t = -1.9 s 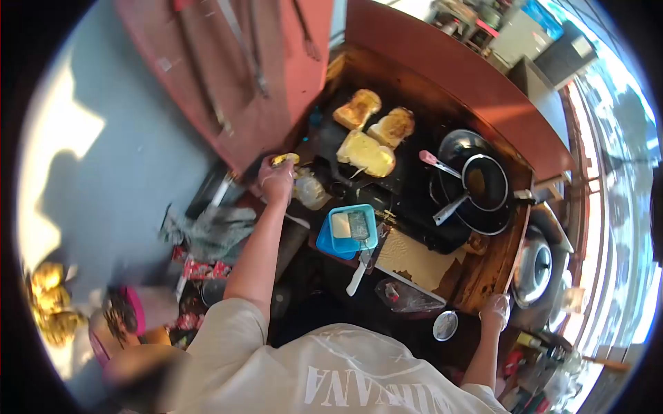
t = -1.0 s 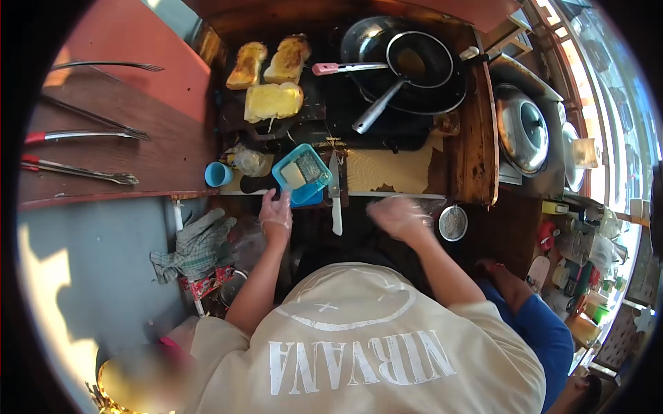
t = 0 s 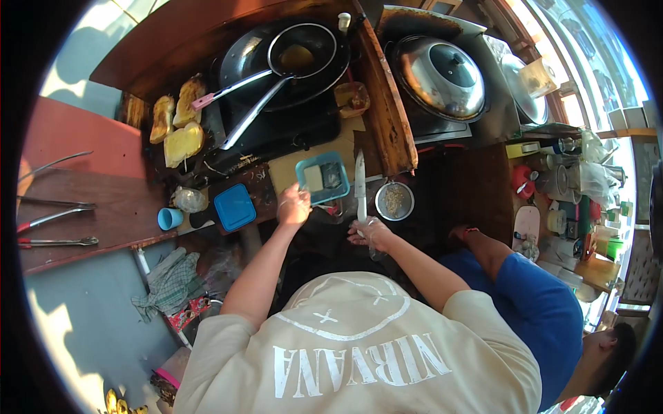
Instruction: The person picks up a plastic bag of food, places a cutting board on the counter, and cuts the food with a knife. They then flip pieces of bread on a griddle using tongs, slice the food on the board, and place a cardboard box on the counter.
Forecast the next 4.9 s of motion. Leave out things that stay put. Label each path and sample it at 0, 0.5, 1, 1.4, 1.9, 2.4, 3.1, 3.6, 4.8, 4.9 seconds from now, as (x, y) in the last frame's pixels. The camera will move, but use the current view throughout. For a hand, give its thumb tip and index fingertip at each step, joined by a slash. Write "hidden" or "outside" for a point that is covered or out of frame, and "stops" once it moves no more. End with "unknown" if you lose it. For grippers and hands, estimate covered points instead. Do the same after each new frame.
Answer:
teal plastic container with cheese and grater: (322, 178) (359, 147) stops
blue square lid: (235, 207) (235, 207) (238, 209) (299, 198) (316, 165) stops
white-handled knife: (360, 189) (355, 208) (315, 195) (332, 188) (317, 192) (327, 173) (325, 180) stops
red-handled metal tongs: (54, 228) (54, 228) (54, 228) (54, 228) (54, 228) (50, 231) (148, 193) (155, 144) (158, 158) (160, 149)
left hand: (301, 185)/(299, 193) (315, 186)/(309, 174) (241, 235)/(239, 225) (293, 221)/(294, 217) (192, 205)/(190, 206) (34, 251)/(35, 241) (137, 231)/(139, 228) (149, 165)/(151, 164) (147, 175)/(154, 180) (151, 161)/(157, 166)
right hand: (352, 222)/(352, 226) (344, 232)/(342, 238) (320, 229)/(321, 235) (336, 227)/(335, 232) (324, 223)/(327, 227) (336, 195)/(337, 194) (340, 195)/(337, 202) (339, 216)/(339, 203) (341, 200)/(342, 203) (341, 201)/(342, 204)

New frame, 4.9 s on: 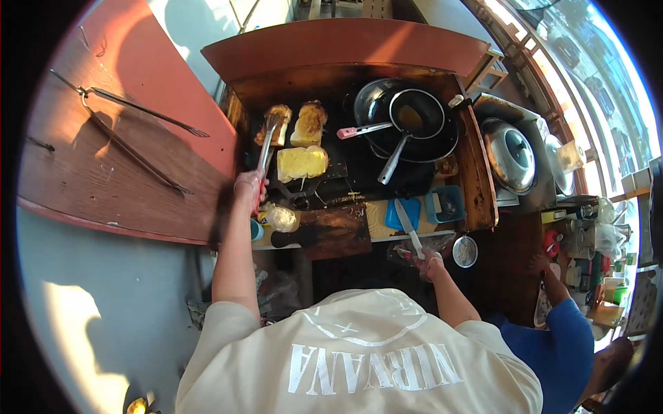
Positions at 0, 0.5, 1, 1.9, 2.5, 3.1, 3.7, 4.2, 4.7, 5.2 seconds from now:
red-handled metal tongs: (264, 158) (296, 239) (257, 228) (273, 132) (248, 174) (266, 207) (261, 168) (289, 184) (260, 209) (161, 143)
browned toast sandwich: (273, 125) (325, 221) (333, 226) stops
browned toast sandwich: (309, 123) (309, 123) (309, 123) (305, 113) (282, 129) stops
yellow buttered bread sandwich: (301, 162) (301, 162) (301, 162) (301, 162) (301, 162) (301, 162) (276, 138) (304, 157) stops
left hand: (262, 167)/(266, 174) (279, 260)/(282, 261) (247, 266)/(245, 266) (260, 147)/(261, 144) (229, 198)/(227, 180) (254, 230)/(255, 236) (262, 197)/(253, 199) (308, 205)/(300, 195) (276, 283)/(263, 270) (84, 138)/(97, 110)

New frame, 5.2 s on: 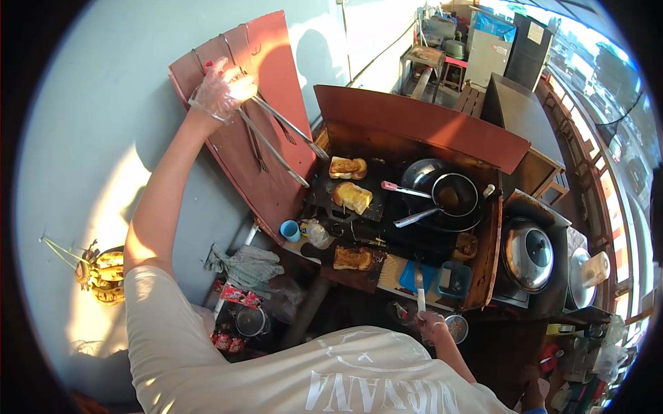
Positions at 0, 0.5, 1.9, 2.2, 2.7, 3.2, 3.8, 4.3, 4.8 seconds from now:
white-handled knife: (420, 287) (402, 292) (327, 255) (337, 252) (340, 256) (340, 252) (347, 259) (359, 261) (356, 262)
red-handled metal tongs: (267, 128) (247, 152) stops
left hand: (240, 93)/(252, 86) (233, 131)/(252, 116) (321, 274)/(319, 263) (330, 275)/(332, 255) (332, 281)/(334, 261) (333, 275)/(337, 255) (341, 282)/(343, 263) (354, 285)/(353, 265) (350, 289)/(350, 268)
right hand: (420, 314)/(420, 312) (407, 323)/(407, 321) (367, 265)/(371, 268) (367, 266)/(372, 268) stops

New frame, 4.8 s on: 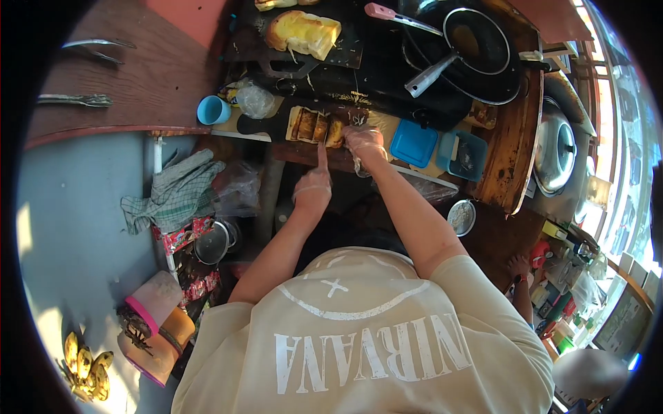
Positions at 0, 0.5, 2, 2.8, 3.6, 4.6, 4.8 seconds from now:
white-handled knife: (325, 135) (298, 150) (320, 133) (330, 133) (336, 131) (317, 148) (302, 163)
browned toast sandwich: (316, 127) (326, 131) stops
left hand: (324, 178)/(317, 145) (300, 193)/(294, 158) (294, 167)/(307, 142) (304, 161)/(314, 138) (314, 157)/(325, 140) (293, 178)/(307, 152) (274, 196)/(287, 171)
right hand: (347, 136)/(348, 139) (351, 129)/(353, 124) (316, 161)/(351, 119) (318, 160)/(361, 122) (323, 160)/(365, 122) stops

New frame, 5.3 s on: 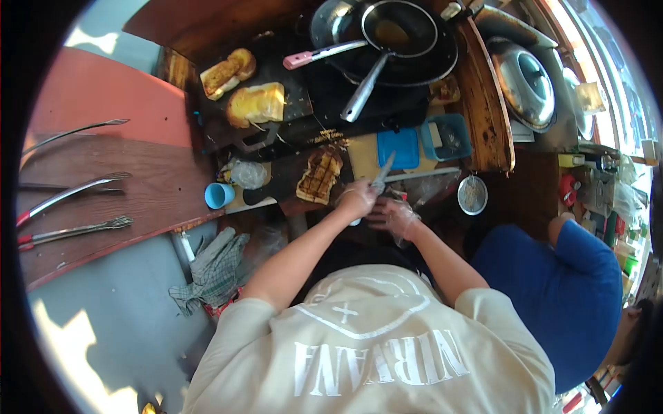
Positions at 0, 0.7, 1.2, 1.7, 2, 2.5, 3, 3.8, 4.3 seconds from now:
white-handled knife: (379, 180) (387, 151) (386, 149) (386, 149) hidden hidden hidden hidden hidden
left hand: (375, 190)/(373, 185) (286, 223)/(279, 215) (320, 215)/(322, 210) (476, 201)/(477, 196) (531, 188)/(535, 184) (548, 171)/(549, 169) (540, 171)/(536, 163) (546, 178)/(534, 165) (550, 183)/(539, 170)
right hand: (380, 208)/(374, 199) (367, 171)/(365, 168) (467, 216)/(448, 208) (631, 161)/(629, 157) (618, 152)/(618, 150) (595, 160)/(595, 158) (601, 217)/(603, 216) (611, 262)/(616, 254) (604, 295)/(609, 288)

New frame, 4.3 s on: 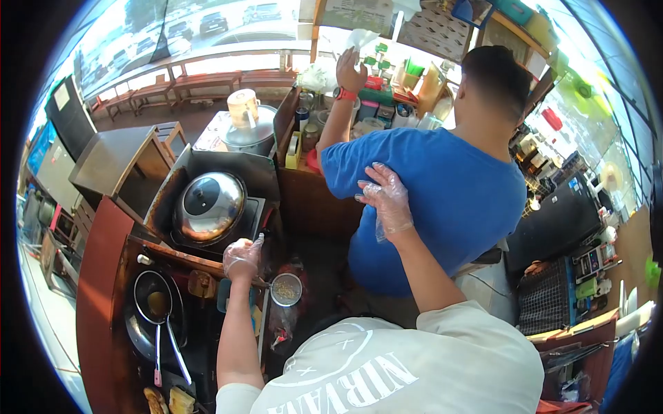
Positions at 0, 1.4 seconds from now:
left hand: (262, 240)/(252, 248) (254, 234)/(247, 229)
right hand: (369, 186)/(374, 164) (293, 163)/(290, 158)

